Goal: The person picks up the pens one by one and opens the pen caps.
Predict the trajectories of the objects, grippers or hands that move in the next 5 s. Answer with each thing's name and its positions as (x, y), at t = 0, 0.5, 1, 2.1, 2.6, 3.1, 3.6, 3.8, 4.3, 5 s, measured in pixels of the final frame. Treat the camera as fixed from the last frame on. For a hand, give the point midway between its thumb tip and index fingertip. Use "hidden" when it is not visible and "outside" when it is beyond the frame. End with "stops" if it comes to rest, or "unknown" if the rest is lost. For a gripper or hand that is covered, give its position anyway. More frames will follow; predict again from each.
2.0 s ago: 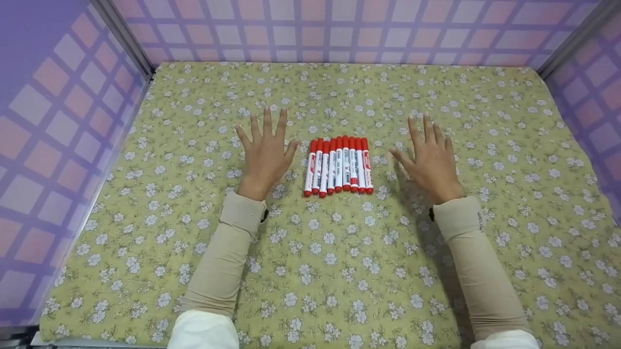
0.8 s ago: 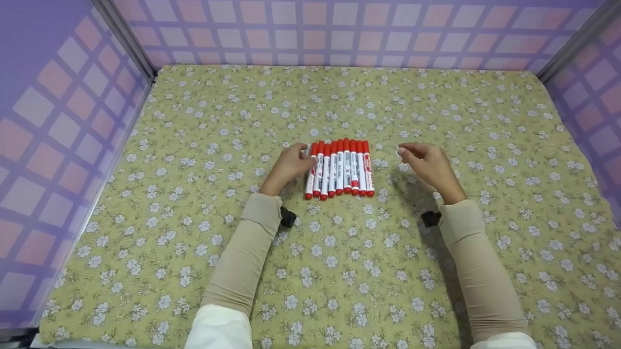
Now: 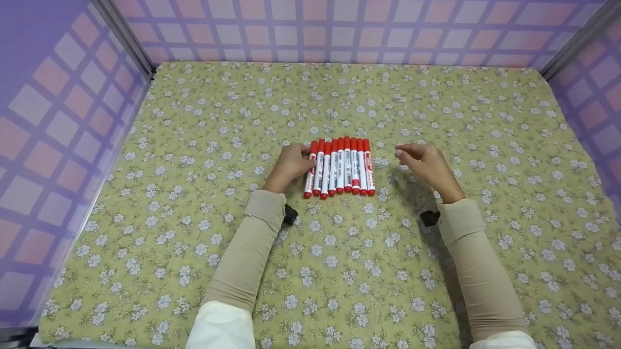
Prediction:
white marker with red print: (310, 172) (308, 171) (305, 170) (324, 152) (337, 157) (343, 162) stops
red marker cap: (314, 147) (315, 147) (315, 145) (348, 145) (363, 154) (366, 160) stops
left hand: (311, 155) (311, 156) (310, 153) (338, 145) (350, 155) (356, 158) (354, 161) stops
right hand: (392, 146) (391, 147) (390, 147) (376, 144) (363, 152) (354, 160) stops

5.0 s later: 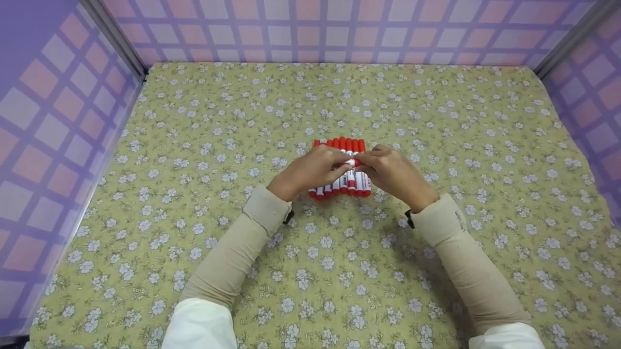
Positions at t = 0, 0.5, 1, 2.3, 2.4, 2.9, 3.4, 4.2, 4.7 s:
white marker with red print: (339, 165) (336, 163) (320, 161) (255, 144) (250, 144) (231, 151) (221, 156) (219, 162) (218, 162)
left hand: (349, 165) (344, 162) (329, 157) (264, 134) (258, 134) (237, 135) (225, 140) (222, 146) (220, 144)

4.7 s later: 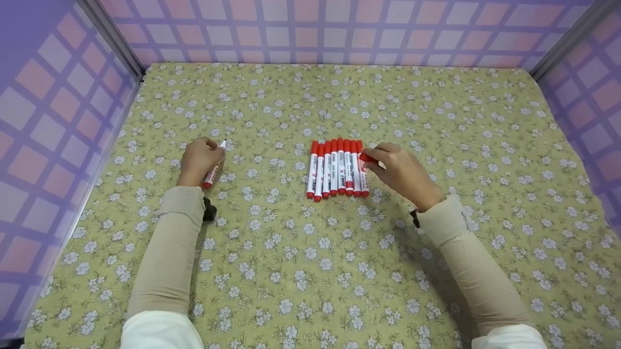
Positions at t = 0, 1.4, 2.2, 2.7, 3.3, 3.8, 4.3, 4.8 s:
red marker cap: (367, 157) (418, 139) (444, 142) (444, 146) (442, 149) (441, 153) stops
left hand: (218, 145) (283, 158) (313, 182) (313, 188) (312, 188) (313, 189) (308, 176) (309, 164)
right hand: (360, 157) (411, 137) (437, 141) (438, 145) (436, 148) (440, 145) stops

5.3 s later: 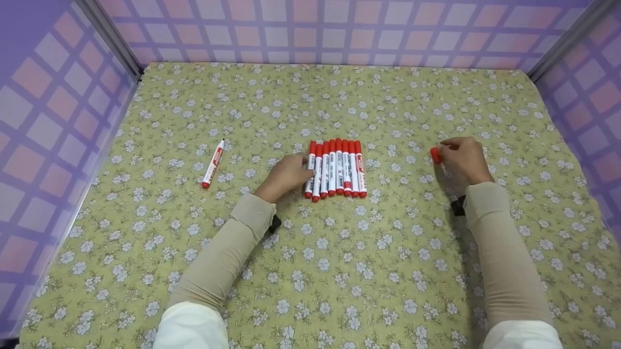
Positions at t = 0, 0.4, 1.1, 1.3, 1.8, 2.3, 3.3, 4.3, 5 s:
white marker with dark print: (310, 171) (309, 170) (304, 166) (305, 162) (312, 159) (320, 161) (333, 169) stops
red marker cap: (312, 146) (313, 146) (313, 144) (318, 143) (333, 148) (344, 156) (359, 168) (357, 167) (352, 167)
left hand: (310, 165) (310, 166) (306, 162) (307, 157) (312, 152) (322, 155) (339, 165) (343, 168) (343, 169)
right hand: (434, 141) (433, 140) (430, 138) (425, 137) (405, 137) (377, 145) (351, 167) stops

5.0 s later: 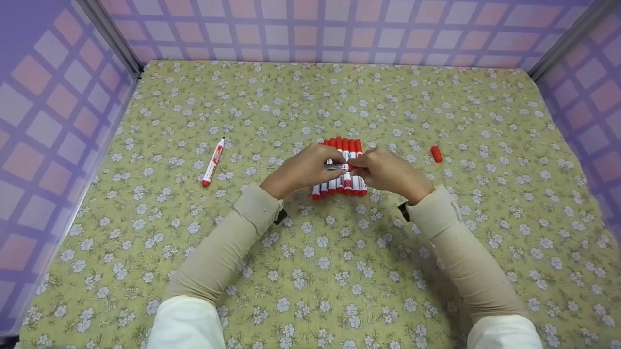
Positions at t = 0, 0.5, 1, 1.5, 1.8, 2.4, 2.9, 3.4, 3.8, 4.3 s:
white marker with dark print: (333, 166) (332, 165) (331, 164) (330, 165) (328, 165) (319, 163) (304, 158) (289, 149) (273, 144) (256, 140)
left hand: (343, 167) (342, 164) (340, 163) (339, 165) (336, 165) (327, 162) (315, 155) (296, 144) (279, 137) (260, 132)

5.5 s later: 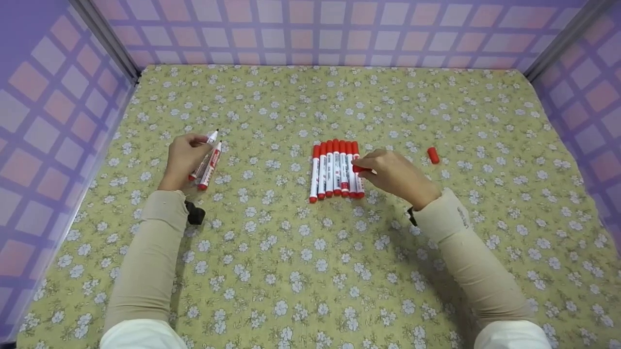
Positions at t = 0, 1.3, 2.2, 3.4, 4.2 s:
red marker cap: (359, 169) (360, 170) (366, 168) (401, 145) (428, 140)
left hand: (209, 140) (204, 150) (200, 147) (254, 143) (292, 156)
right hand: (352, 168) (352, 169) (357, 168) (395, 144) (422, 135)

